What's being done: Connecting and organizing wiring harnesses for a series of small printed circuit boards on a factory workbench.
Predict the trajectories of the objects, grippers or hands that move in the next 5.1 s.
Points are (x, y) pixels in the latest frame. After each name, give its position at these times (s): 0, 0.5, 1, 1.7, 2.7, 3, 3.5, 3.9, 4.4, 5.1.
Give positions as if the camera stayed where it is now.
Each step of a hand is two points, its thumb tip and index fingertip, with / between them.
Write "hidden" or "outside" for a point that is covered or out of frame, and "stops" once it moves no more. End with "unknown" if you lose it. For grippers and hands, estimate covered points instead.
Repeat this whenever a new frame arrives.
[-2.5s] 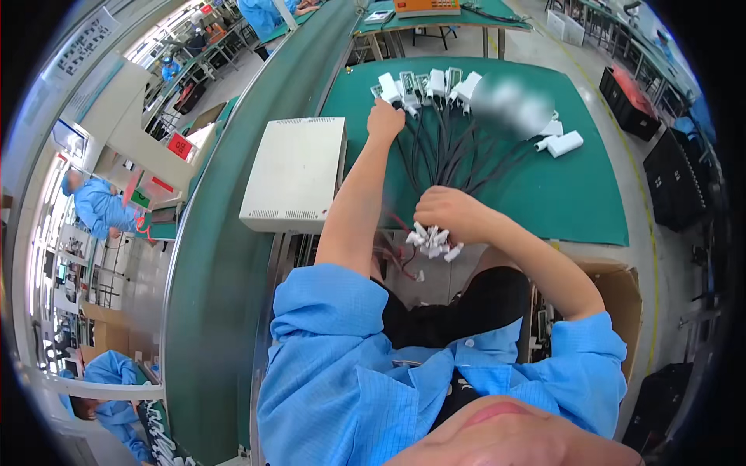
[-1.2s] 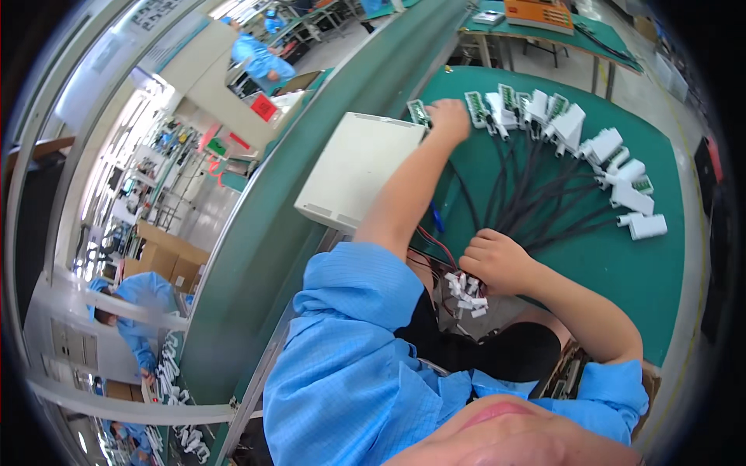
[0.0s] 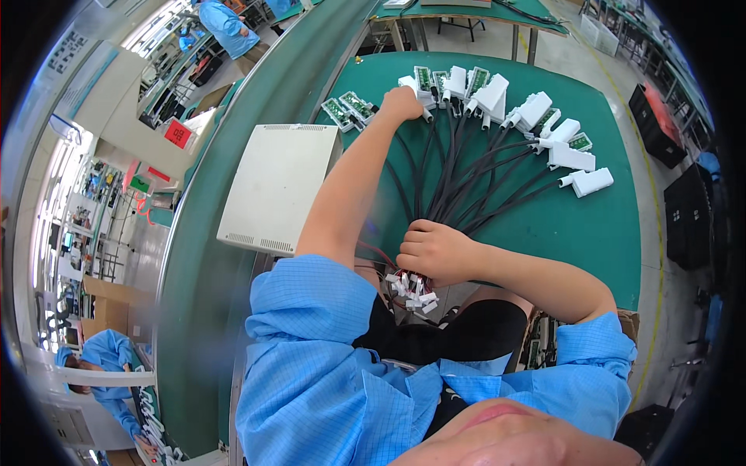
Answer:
bundle of black cable harnesses with white circuit board housings: (449, 186) (454, 187) (451, 188) (462, 188) (463, 189) (466, 187) (464, 189) (463, 185) (481, 186) (482, 189)
left hand: (420, 104)/(408, 99) (405, 75)/(394, 57) (405, 103)/(399, 83) (451, 108)/(448, 82) (464, 94)/(452, 89) (486, 97)/(476, 95) (467, 93)/(463, 82) (478, 93)/(467, 80) (485, 100)/(468, 82) (514, 117)/(496, 98)

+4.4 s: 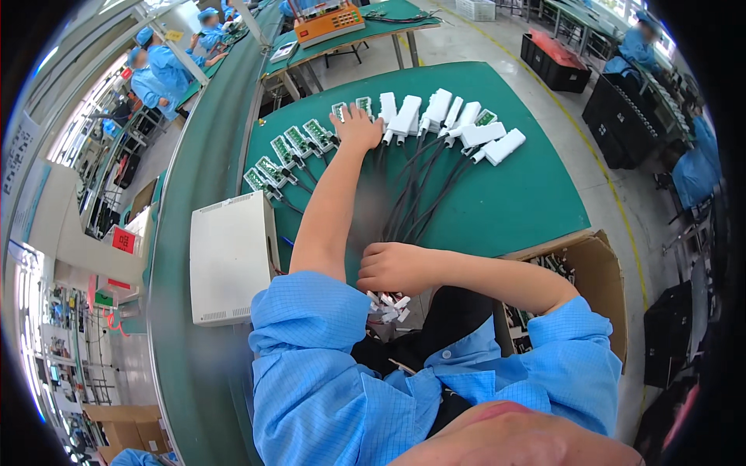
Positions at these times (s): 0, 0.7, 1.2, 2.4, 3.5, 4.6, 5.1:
left hand: (385, 118)/(365, 108) (416, 123)/(395, 112) (385, 107)/(376, 88) (398, 106)/(389, 105) (422, 121)/(411, 115) (451, 119)/(440, 106) (429, 120)/(424, 113)

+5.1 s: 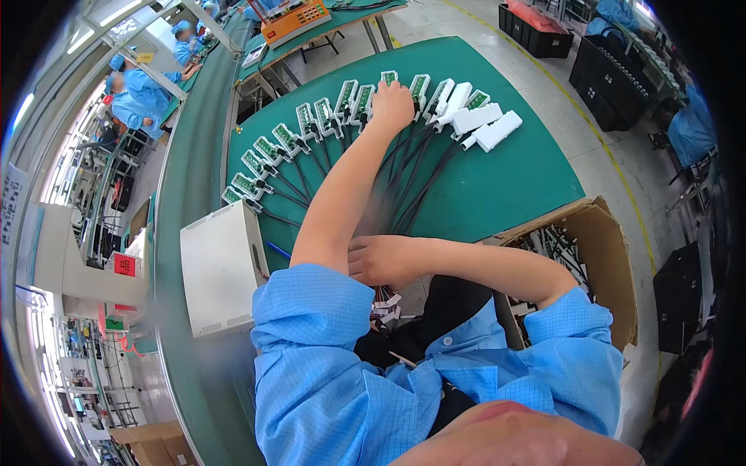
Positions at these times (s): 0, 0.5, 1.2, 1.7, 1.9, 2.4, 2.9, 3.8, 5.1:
bundle of black cable harnesses with white circuit board housings: (399, 186) (398, 190) (354, 174) (357, 172) (362, 175) (375, 174) (378, 177) (393, 175) (388, 181)
left hand: (409, 104)/(403, 98) (425, 105)/(417, 84) (478, 131)/(462, 108) (476, 128)/(484, 114) (493, 144)/(503, 131) (515, 187)/(525, 152) (545, 161)/(539, 158) (542, 183)/(536, 152) (535, 177)/(531, 142)

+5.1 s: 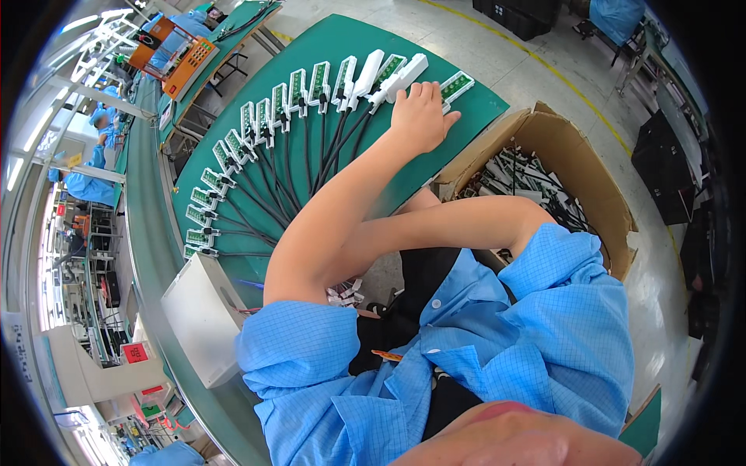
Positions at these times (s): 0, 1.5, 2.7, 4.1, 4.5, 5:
bundle of black cable harnesses with white circuit board housings: (305, 181) (293, 179) (286, 177) (288, 191) (294, 199) (291, 215)
left hand: (451, 111)/(433, 80) (407, 86)/(418, 69) (408, 85)/(405, 79) (418, 95)/(412, 73) (407, 150)/(390, 126) (359, 330)/(355, 324)
right hand: (343, 274)/(318, 287) (339, 272)/(322, 276) (350, 270)/(324, 282) (338, 273)/(326, 275) (334, 256)/(323, 253) (316, 253)/(295, 255)

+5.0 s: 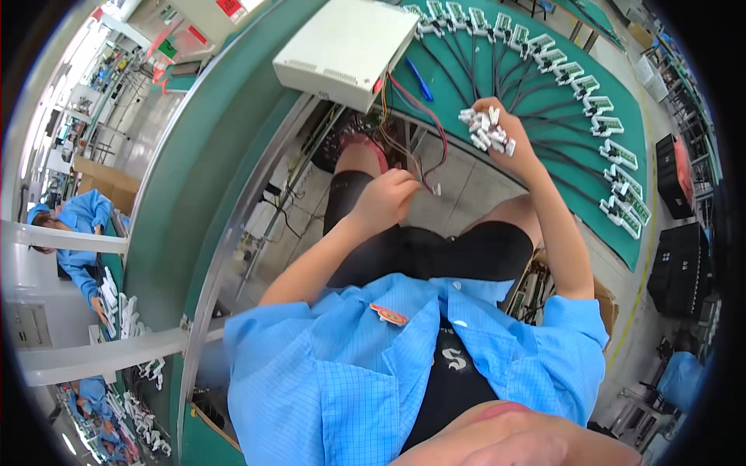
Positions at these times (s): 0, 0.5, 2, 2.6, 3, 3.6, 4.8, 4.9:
bundle of black cable harnesses with white circuit board housings: (513, 99) (520, 99) (506, 104) (505, 103) (504, 104) (508, 103) (521, 118) (517, 117)
test lead connector with colored wires: (436, 190) (452, 178) (463, 130) (463, 132) (462, 133) (469, 142) (460, 177) (465, 188)
left hand: (412, 196)/(419, 190) (459, 183)/(464, 175) (459, 132)/(464, 122) (458, 135)/(464, 124) (459, 133)/(465, 124) (463, 141)/(471, 131) (569, 85)/(573, 80) (569, 88)/(574, 84)
right hand: (482, 129)/(476, 110) (485, 124)/(480, 118) (479, 138)/(486, 129) (479, 139)/(484, 129) (478, 142)/(483, 131) (483, 149)/(480, 132) (451, 165)/(449, 146) (451, 164)/(449, 146)

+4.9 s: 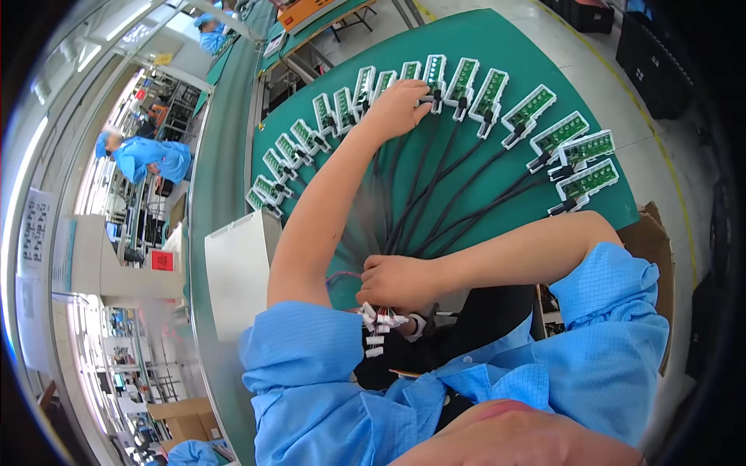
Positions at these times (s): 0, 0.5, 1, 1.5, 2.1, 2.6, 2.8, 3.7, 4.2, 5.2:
bundle of black cable harnesses with white circuit board housings: (408, 210) (413, 206) (398, 217) (369, 233) (365, 234) (369, 234) (370, 236) (375, 234) (389, 226) (395, 215)
test lead connector with colored wires: (413, 325) (418, 322) (396, 311) (371, 298) (369, 294) (341, 327) (368, 311) (363, 294) (375, 295) hidden
left hand: (428, 103)/(429, 90) (440, 95)/(437, 92) (385, 175)/(372, 147) (378, 304)/(373, 295) (376, 295)/(374, 287) (356, 322)/(339, 304) (379, 306)/(372, 293) (359, 299)/(362, 281) (371, 303)/(370, 281) unknown
right hand: (391, 309)/(375, 301) (393, 309)/(378, 302) (407, 301)/(387, 292) (393, 291)/(376, 283) (393, 286)/(375, 278) (395, 287)/(379, 279) (394, 291)/(376, 284) (383, 288)/(381, 279) (389, 290)/(381, 281) (398, 300)/(382, 295)

